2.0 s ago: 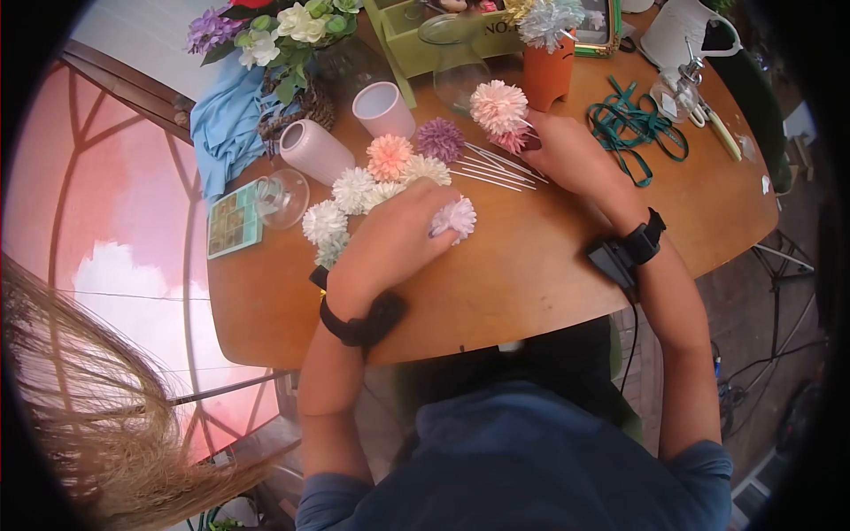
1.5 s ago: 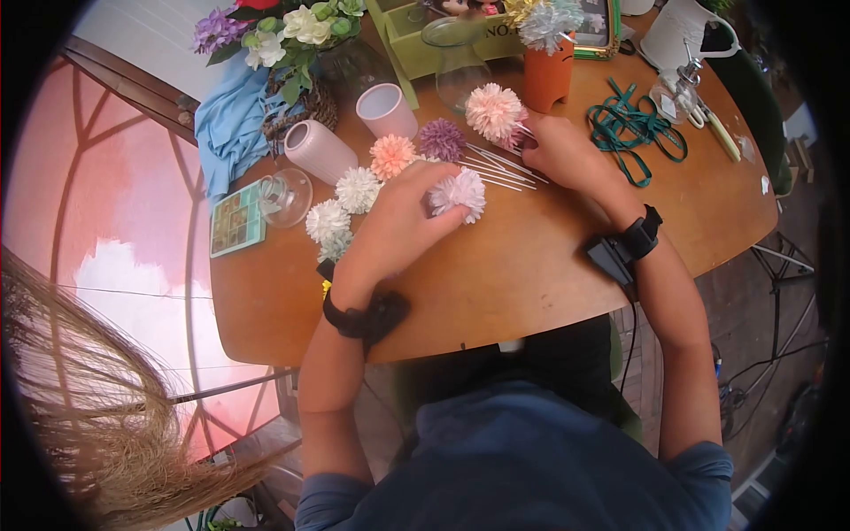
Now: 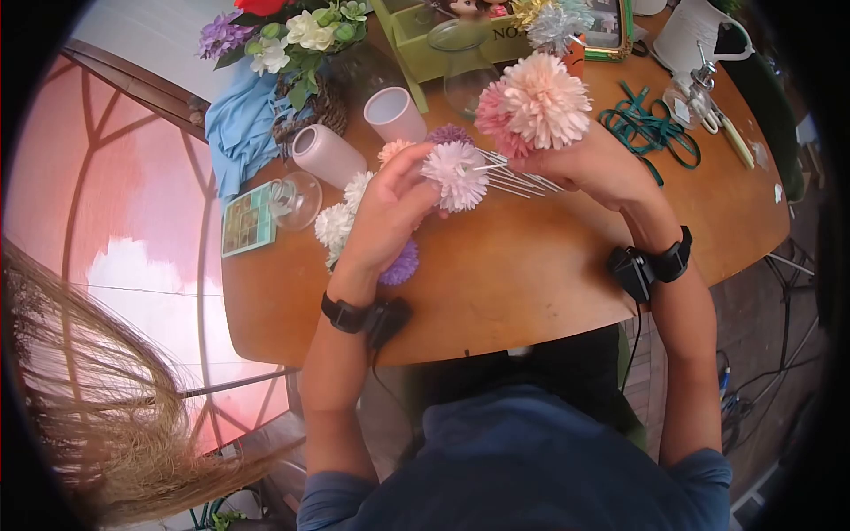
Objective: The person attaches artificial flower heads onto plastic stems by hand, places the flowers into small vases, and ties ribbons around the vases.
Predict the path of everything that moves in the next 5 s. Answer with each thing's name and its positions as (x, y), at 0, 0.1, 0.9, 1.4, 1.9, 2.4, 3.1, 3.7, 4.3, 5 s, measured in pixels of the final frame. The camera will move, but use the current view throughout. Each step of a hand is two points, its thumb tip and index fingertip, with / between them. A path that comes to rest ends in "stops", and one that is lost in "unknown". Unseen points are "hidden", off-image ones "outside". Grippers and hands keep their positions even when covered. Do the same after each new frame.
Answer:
pale peach pompom flower: (545, 101) (542, 99) (502, 111) (484, 156) (475, 111) (471, 59) (464, 0) (464, 0) (464, 0) hidden
coral pink pompom flower: (498, 117) (495, 118) (486, 152) hidden hidden hidden (425, 32) stops
pale lilac-pink pompom flower: (454, 177) (456, 177) (452, 180) (459, 216) (461, 144) outside (470, 28) stops
mauve pompom flower: (449, 135) (449, 135) (449, 135) (449, 135) (449, 135) (449, 135) (458, 147) (414, 150) (423, 177) (429, 181)
white plastic stem: hidden hidden hidden hidden hidden hidden hidden (494, 132) (450, 189) (456, 196)
left hand: (435, 187)/(437, 147) (438, 187)/(438, 149) (451, 189)/(443, 149) (489, 212)/(495, 167) (488, 125)/(481, 96) outside (470, 145)/(461, 108) (410, 164)/(410, 130) (401, 164)/(408, 157) (415, 170)/(417, 164)
right hand: (512, 159)/(510, 135) (512, 163)/(504, 133) (497, 182)/(497, 191) (490, 238)/(497, 260) (511, 138)/(504, 169) (533, 108)/(513, 139) (523, 166)/(520, 155) (514, 152)/(519, 153) (472, 197)/(477, 207) (469, 203)/(480, 214)

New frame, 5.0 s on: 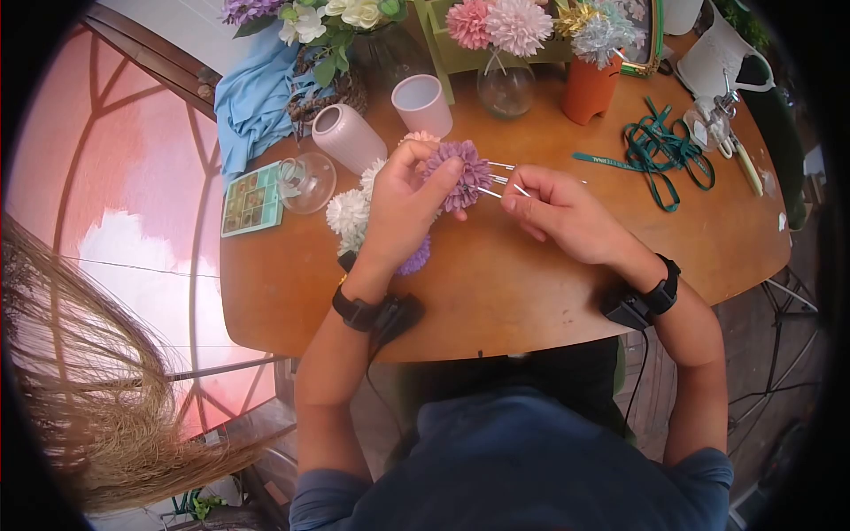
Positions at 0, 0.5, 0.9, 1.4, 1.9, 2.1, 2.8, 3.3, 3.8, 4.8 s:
mauve pompom flower: (457, 175) (455, 173) (467, 161) (520, 137) (558, 127) (554, 131) (540, 132) (546, 144) (528, 147) (514, 166)
cream pompom flower: hidden hidden hidden (455, 182) (460, 166) (467, 170) (471, 175) (490, 166) (508, 159) (538, 147)
greenish-white pompom flower: (437, 214) (437, 214) (437, 214) (437, 214) (437, 214) (437, 214) hidden hidden (433, 206) (452, 193)
white plastic stem: (491, 194) (485, 192) (520, 177) (538, 176) (553, 173) (554, 180) (544, 177) hidden hidden hidden
white plastic stem: (522, 190) (520, 191) (522, 198) (525, 207) (504, 168) (497, 186) (500, 189) hidden hidden hidden
left hand: (453, 162)/(453, 156) (453, 160)/(447, 156) (472, 187)/(454, 172) (462, 182)/(457, 146) (452, 169)/(453, 141) (454, 167)/(455, 141) (474, 187)/(462, 164) (475, 196)/(467, 155) (436, 225)/(433, 186) (461, 206)/(450, 166)
right hand: (505, 202)/(514, 214) (502, 202)/(512, 216) (510, 190)/(511, 205) (511, 190)/(494, 212) (516, 173)/(492, 188) (515, 186)/(500, 204) (510, 188)/(506, 207) (526, 192)/(522, 206) (568, 174)/(565, 165) (566, 189)/(568, 180)

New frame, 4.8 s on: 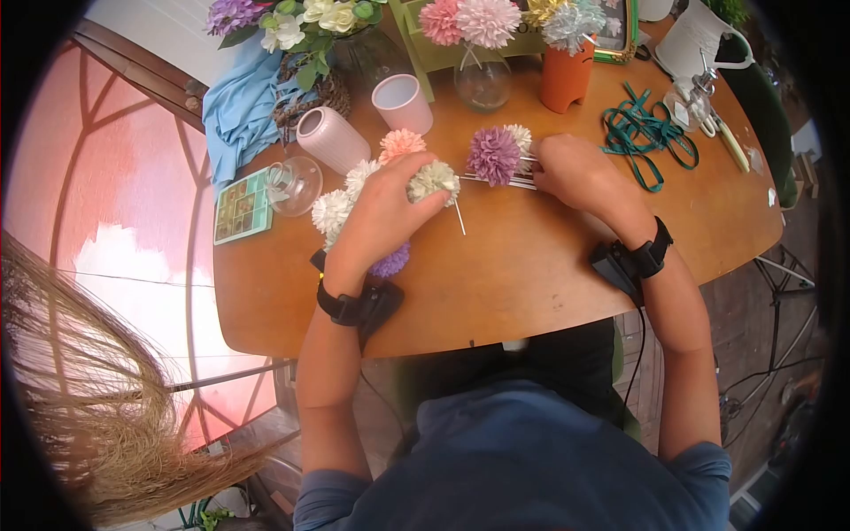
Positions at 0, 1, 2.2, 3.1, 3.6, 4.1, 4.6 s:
mauve pompom flower: (493, 155) (547, 101) (551, 103) (545, 110) (518, 106) (478, 167) (489, 147)
cream pompom flower: (518, 138) (492, 127) (496, 122) (490, 133) (475, 136) hidden hidden
greenish-white pompom flower: (433, 185) (431, 159) (432, 152) (435, 172) (437, 161) (453, 199) (463, 178)
white plastic stem: hidden hidden hidden hidden (526, 151) (504, 209) hidden
white plastic stem: hidden (470, 165) (496, 165) (464, 169) (473, 172) hidden hidden
left hand: (442, 197)/(430, 159) (439, 169)/(430, 135) (428, 162)/(443, 153) (424, 176)/(446, 151) (441, 186)/(440, 133) (491, 193)/(488, 135) (502, 176)/(498, 143)
right hand: (547, 175)/(548, 167) (494, 166)/(517, 181) (500, 157)/(523, 175) (493, 171)/(498, 176) (487, 165)/(488, 176) (477, 235)/(482, 255) (484, 222)/(494, 235)

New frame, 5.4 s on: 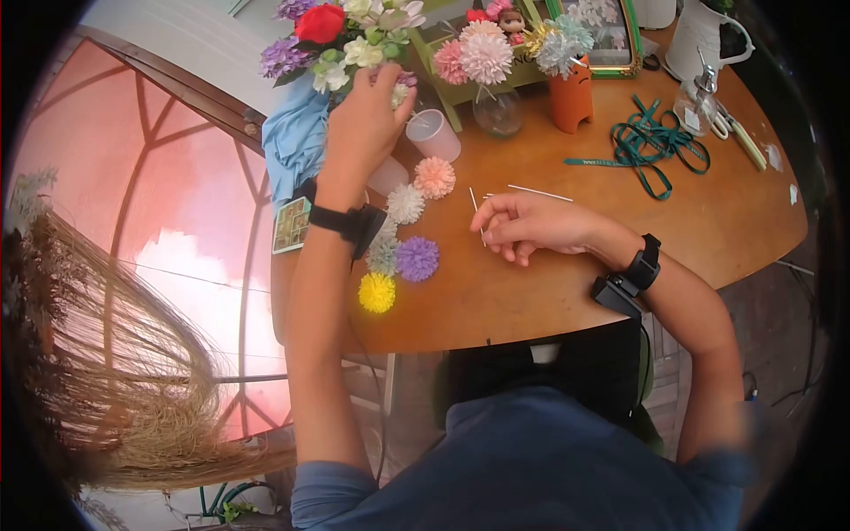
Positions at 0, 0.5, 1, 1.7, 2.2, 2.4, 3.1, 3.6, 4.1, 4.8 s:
mauve pompom flower: (406, 80) (427, 95) stops
greenish-white pompom flower: (400, 96) (426, 126) stops
sage green pompom flower: (384, 255) (384, 255) (404, 226) (434, 184) (432, 174) (434, 178) (433, 180) (433, 181) (436, 179) (445, 175)
yellow pompom flower: (377, 292) (377, 292) (400, 277) (432, 218) (425, 219) (428, 223) (430, 224) (430, 224) (436, 226) (438, 223)
violet pompom flower: (417, 259) (417, 259) (414, 256) (446, 176) stops
white plastic stem: hidden hidden hidden (501, 155) (469, 156) (461, 178) (457, 191) (457, 191) (468, 198) (467, 202)
white plastic stem: hidden hidden hidden hidden (473, 161) (466, 186) (472, 209) (473, 208) (467, 205) (455, 222)
left hand: (412, 93)/(397, 72) (432, 145)/(404, 99) (419, 271)/(389, 237) (442, 187)/(439, 173) (421, 169)/(437, 161) (428, 175)/(436, 171) (432, 179)/(435, 169) (433, 181)/(436, 170) (445, 188)/(435, 165) (423, 174)/(431, 162)
right hand: (487, 239)/(479, 233) (534, 196)/(531, 180) (532, 196)/(532, 198) (519, 167)/(524, 168) (490, 164)/(495, 176) (482, 184)/(488, 194) (478, 197)/(484, 210) (478, 195)/(483, 207) (474, 198)/(483, 211) (463, 212)/(468, 217)

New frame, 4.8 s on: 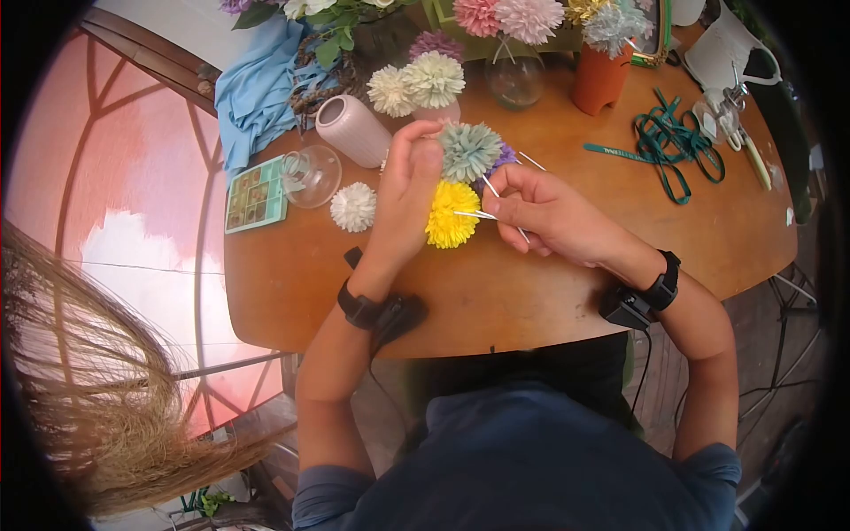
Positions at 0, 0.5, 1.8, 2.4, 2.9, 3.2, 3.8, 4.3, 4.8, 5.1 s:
sage green pompom flower: (469, 151) (468, 152) (464, 155) (472, 171) (551, 81) (554, 83) (547, 85) (536, 99) stops
yellow pompom flower: (452, 214) (450, 216) (446, 221) (460, 229) (514, 109) (507, 106) (507, 114) (506, 129) stops
violet pompom flower: (502, 159) (502, 159) (502, 159) (502, 159) (497, 173) (484, 172) (465, 170) stops
white plastic stem: (493, 190) (493, 189) (493, 193) (487, 214) (549, 132) (547, 122) (547, 131) (541, 156) stops
white plastic stem: (475, 215) (477, 217) (478, 223) (481, 246) (515, 177) (535, 134) (535, 141) (533, 161) stops
white plastic stem: hidden hidden hidden hidden hidden hidden (514, 164) (490, 175) (489, 174) (495, 167)
left hand: (433, 146)/(439, 130) (438, 148)/(440, 126) (416, 141)/(447, 128) (448, 154)/(462, 144) (487, 200)/(488, 162) (467, 203)/(462, 179) (452, 154)/(461, 152) (439, 148)/(458, 142) stops
right hand: (488, 203)/(493, 209) (489, 206)/(495, 214) (490, 213)/(496, 218) (481, 236)/(484, 248) (530, 140)/(510, 161) (527, 142)/(511, 151) (521, 144)/(520, 153) (509, 177)/(513, 184) (506, 179)/(512, 189) (508, 170)/(519, 184)

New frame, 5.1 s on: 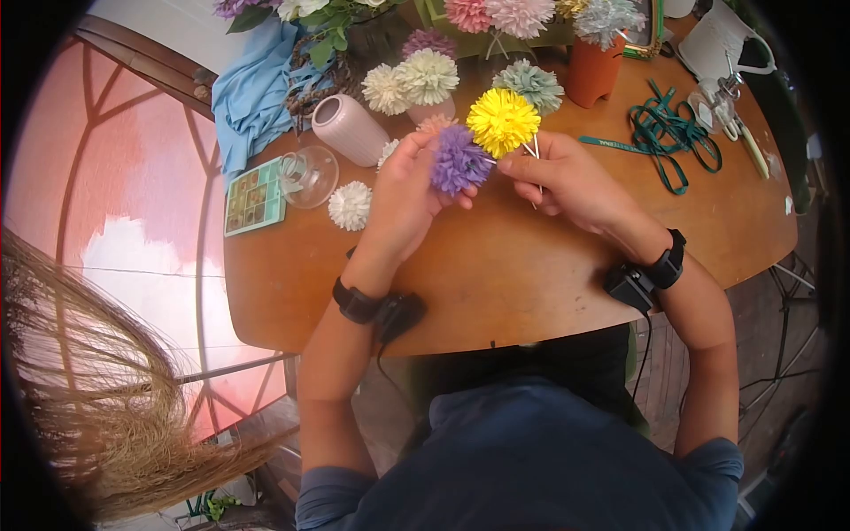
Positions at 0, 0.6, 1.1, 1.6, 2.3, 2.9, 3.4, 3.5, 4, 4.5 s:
sage green pompom flower: (527, 89) (521, 95) (521, 93) (507, 116) (484, 162) hidden hidden hidden hidden (306, 76)
yellow pompom flower: (503, 121) (499, 127) (502, 126) (509, 166) (499, 194) hidden hidden hidden hidden (292, 104)
violet pompom flower: (460, 161) (455, 159) (467, 162) (458, 165) (459, 210) (250, 78) (247, 76) (260, 75) (299, 55) (310, 110)
left hand: (435, 142)/(454, 139) (433, 142)/(450, 136) (456, 154)/(463, 145) (451, 160)/(439, 123) (481, 192)/(477, 173) (274, 65)/(259, 58) (275, 72)/(261, 63) (285, 73)/(270, 60) (326, 61)/(306, 49) (405, 148)/(378, 106)
right hand: (503, 163)/(515, 177) (500, 172)/(510, 184) (498, 167)/(505, 182) (507, 191)/(486, 211) (505, 205)/(518, 219) (504, 193)/(497, 204) (510, 175)/(501, 188) (508, 178)/(499, 191) (507, 176)/(503, 188) (524, 170)/(533, 145)

